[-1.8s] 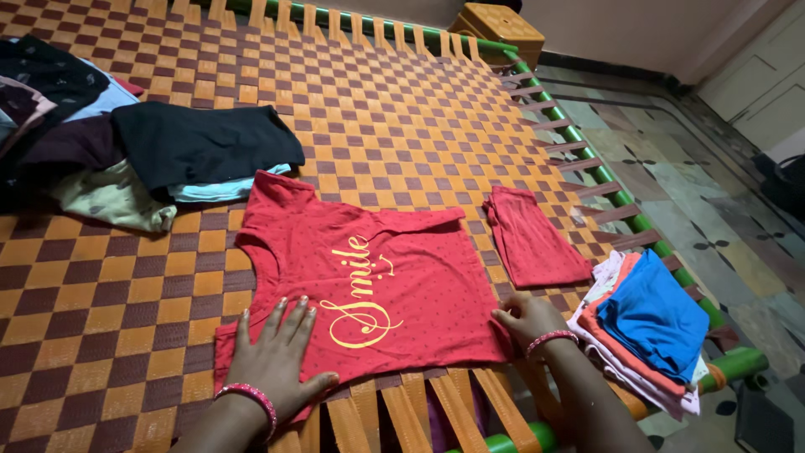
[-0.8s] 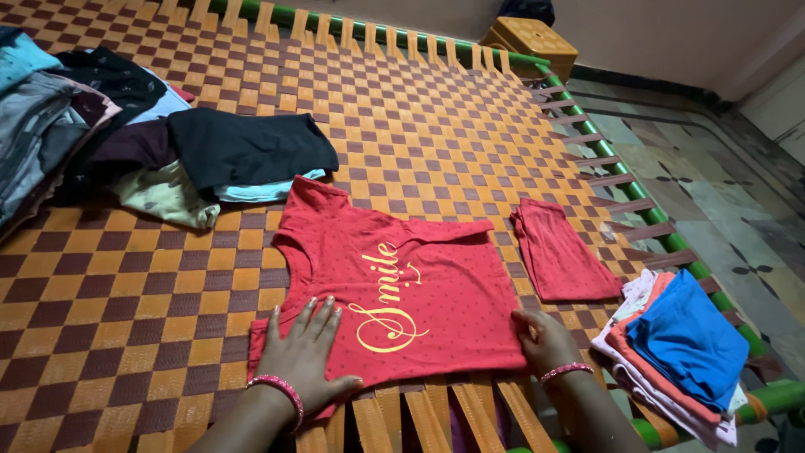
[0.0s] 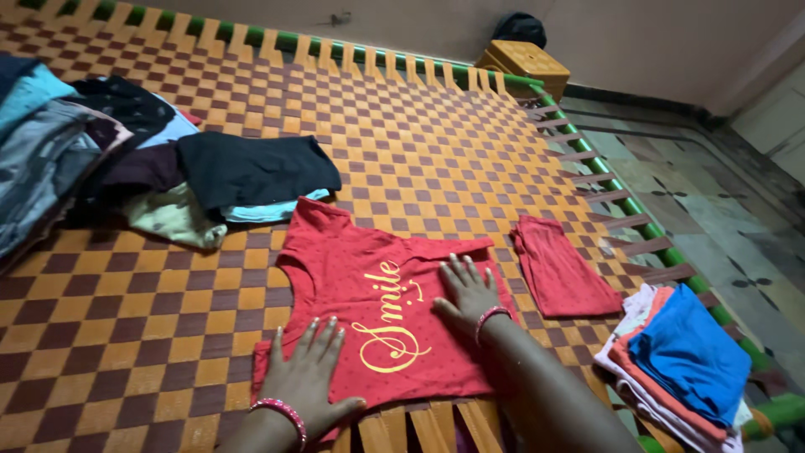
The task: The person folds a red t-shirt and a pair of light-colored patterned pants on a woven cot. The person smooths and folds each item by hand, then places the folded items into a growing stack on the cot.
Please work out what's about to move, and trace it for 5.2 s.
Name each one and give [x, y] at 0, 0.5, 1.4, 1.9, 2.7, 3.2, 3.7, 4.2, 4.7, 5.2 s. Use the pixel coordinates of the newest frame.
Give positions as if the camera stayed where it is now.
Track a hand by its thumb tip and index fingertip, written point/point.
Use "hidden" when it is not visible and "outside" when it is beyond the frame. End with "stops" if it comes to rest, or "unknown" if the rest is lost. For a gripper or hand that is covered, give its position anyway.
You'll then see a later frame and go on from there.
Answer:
red t-shirt with "Smile" print: [392, 317] [395, 316] [401, 318] [402, 302] [400, 304] [401, 299] [401, 300] stops
left hand: [363, 402]/[337, 326] [361, 402]/[337, 330] [370, 208]/[365, 194] [356, 227]/[362, 217] [357, 215]/[353, 213] [353, 216]/[346, 212] [356, 214]/[349, 201] [430, 264]/[427, 233] [424, 276]/[420, 231] [430, 270]/[417, 227]
right hand: [424, 303]/[433, 259] [388, 286]/[387, 253] [508, 238]/[509, 245] [492, 239]/[493, 246] [495, 234]/[498, 230] [491, 250]/[491, 226] [491, 245]/[491, 223] [503, 242]/[501, 227] [419, 257]/[434, 222] [461, 254]/[484, 232]

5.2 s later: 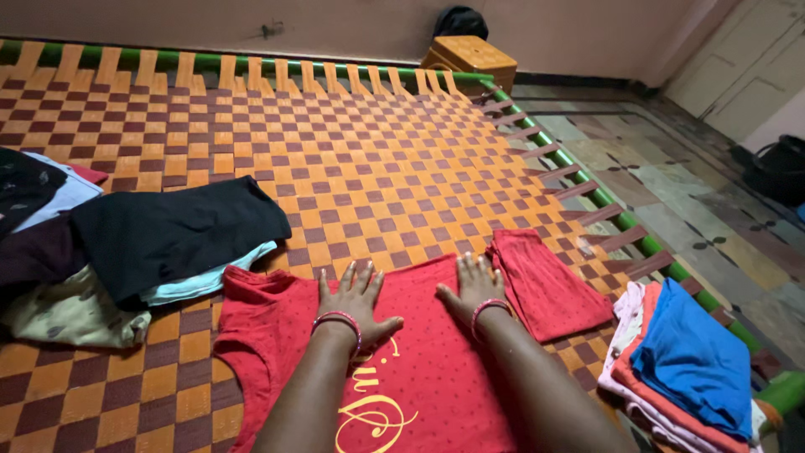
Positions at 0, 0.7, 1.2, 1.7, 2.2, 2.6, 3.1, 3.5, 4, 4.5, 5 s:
left hand: [401, 325]/[378, 271] [396, 314]/[379, 269] [399, 315]/[384, 270] [343, 277]/[336, 252] [256, 328]/[217, 288] [304, 342]/[254, 311] [355, 344]/[321, 305] stops
right hand: [434, 292]/[456, 260] [421, 286]/[435, 252] [428, 316]/[448, 276] [425, 314]/[445, 276] [427, 309]/[446, 273] [427, 313]/[445, 275] [404, 329]/[418, 283] [413, 340]/[421, 298] [371, 343]/[373, 298] [407, 317]/[420, 272] [462, 329]/[479, 290]

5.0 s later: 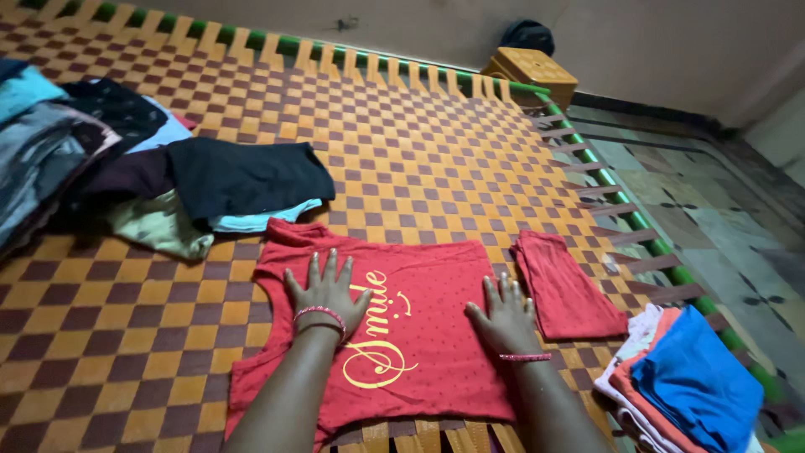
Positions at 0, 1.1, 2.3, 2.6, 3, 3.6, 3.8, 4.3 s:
red t-shirt with "Smile" print: [380, 325] [386, 333] [393, 319] [390, 348] [385, 333] stops
left hand: [368, 294]/[346, 256] [361, 395]/[366, 380] [290, 385]/[301, 370] [286, 401]/[316, 379] [275, 329]/[266, 290] [250, 294]/[261, 289] [260, 300]/[269, 286] [365, 339]/[352, 299]
right hand: [468, 305]/[490, 275] [404, 423]/[386, 388] [564, 313]/[540, 305] [561, 313]/[539, 303] [506, 305]/[502, 281] [505, 310]/[494, 281] [493, 310]/[485, 284] [488, 312]/[490, 274]

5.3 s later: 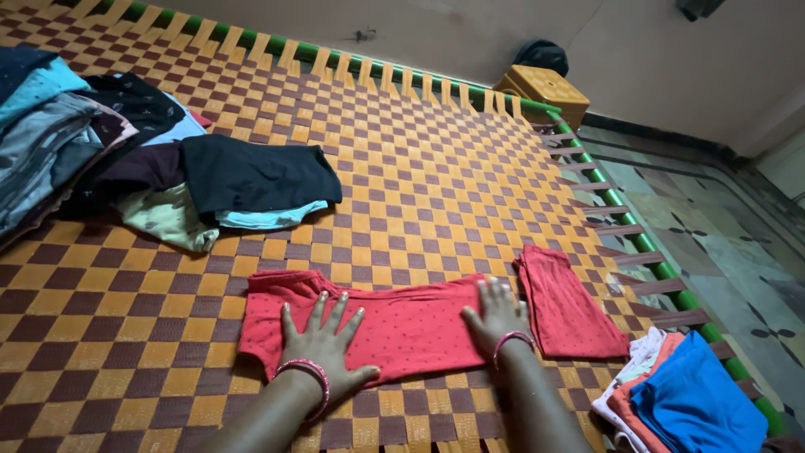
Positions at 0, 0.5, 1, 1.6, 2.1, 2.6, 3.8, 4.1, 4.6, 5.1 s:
left hand: [379, 372]/[360, 309] [379, 372]/[363, 308] [340, 342]/[315, 292] [369, 348]/[353, 296] [370, 366]/[348, 298] [367, 366]/[347, 301] [342, 335]/[309, 282] [366, 340]/[354, 292] [371, 354]/[350, 300] [292, 298]/[270, 271]
right hand: [465, 309]/[486, 279] [421, 332]/[428, 292] [441, 319]/[450, 284] [409, 325]/[416, 283] [452, 313]/[469, 281] [364, 359]/[367, 312] [442, 309]/[456, 281] [387, 331]/[395, 289] [444, 307]/[454, 277] [470, 307]/[460, 278]

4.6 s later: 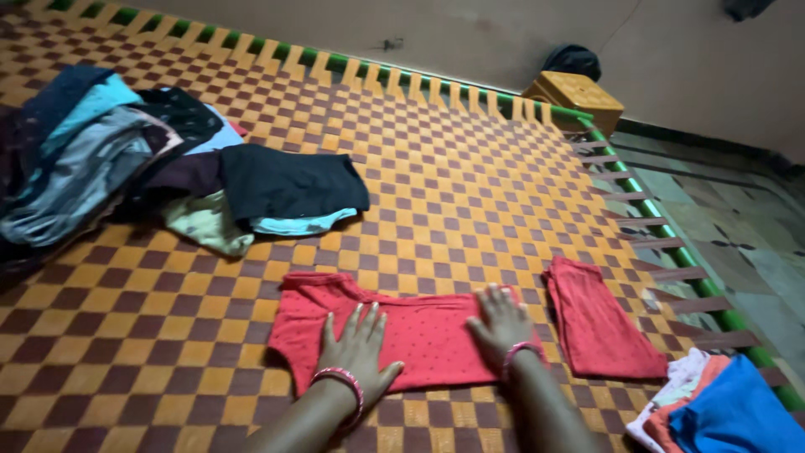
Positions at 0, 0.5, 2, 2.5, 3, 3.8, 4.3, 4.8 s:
red t-shirt with "Smile" print: [405, 340] [409, 344] [419, 326] [421, 326] [424, 326] [431, 329] [441, 323] [442, 324]
left hand: [399, 364]/[379, 311] [324, 306]/[304, 280] [363, 323]/[357, 308] [395, 362]/[380, 306] [387, 380]/[376, 310] [357, 347]/[351, 338] [337, 354]/[335, 331] [336, 326]/[321, 304]
right hand: [471, 320]/[482, 291] [498, 321]/[488, 291] [497, 330]/[497, 311] [475, 325]/[486, 292] [474, 332]/[481, 297] [378, 408]/[357, 371] [386, 341]/[383, 322] [379, 340]/[379, 330]

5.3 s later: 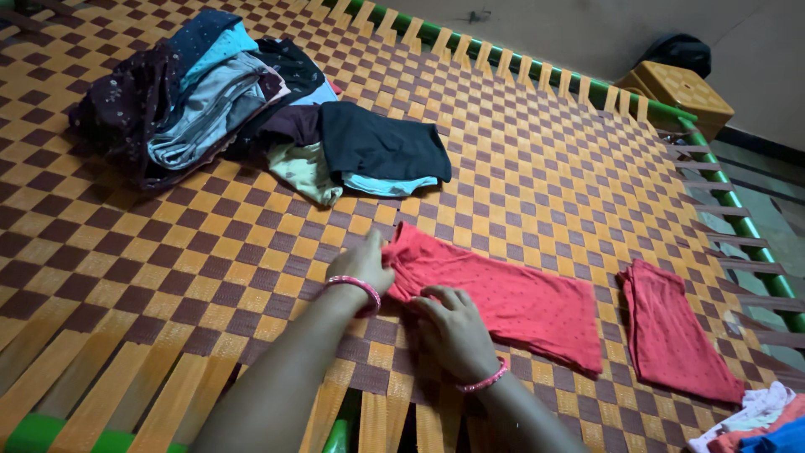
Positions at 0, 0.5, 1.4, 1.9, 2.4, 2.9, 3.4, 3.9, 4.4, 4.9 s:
red t-shirt with "Smile" print: [493, 297] [514, 302] [526, 302] [525, 306] [529, 306] [518, 307] [527, 307] stops
left hand: [388, 267]/[376, 243] [466, 301]/[495, 267] [468, 355]/[482, 307] [467, 349]/[472, 309] [467, 360]/[474, 316] stops
right hand: [424, 321]/[416, 299] [483, 285]/[468, 278] [576, 310]/[584, 286] [576, 324]/[590, 290] [477, 302]/[481, 272] [534, 296]/[553, 273] [476, 296]/[487, 263] [485, 306]/[495, 274] [528, 300]/[550, 271] [504, 296]/[518, 271]

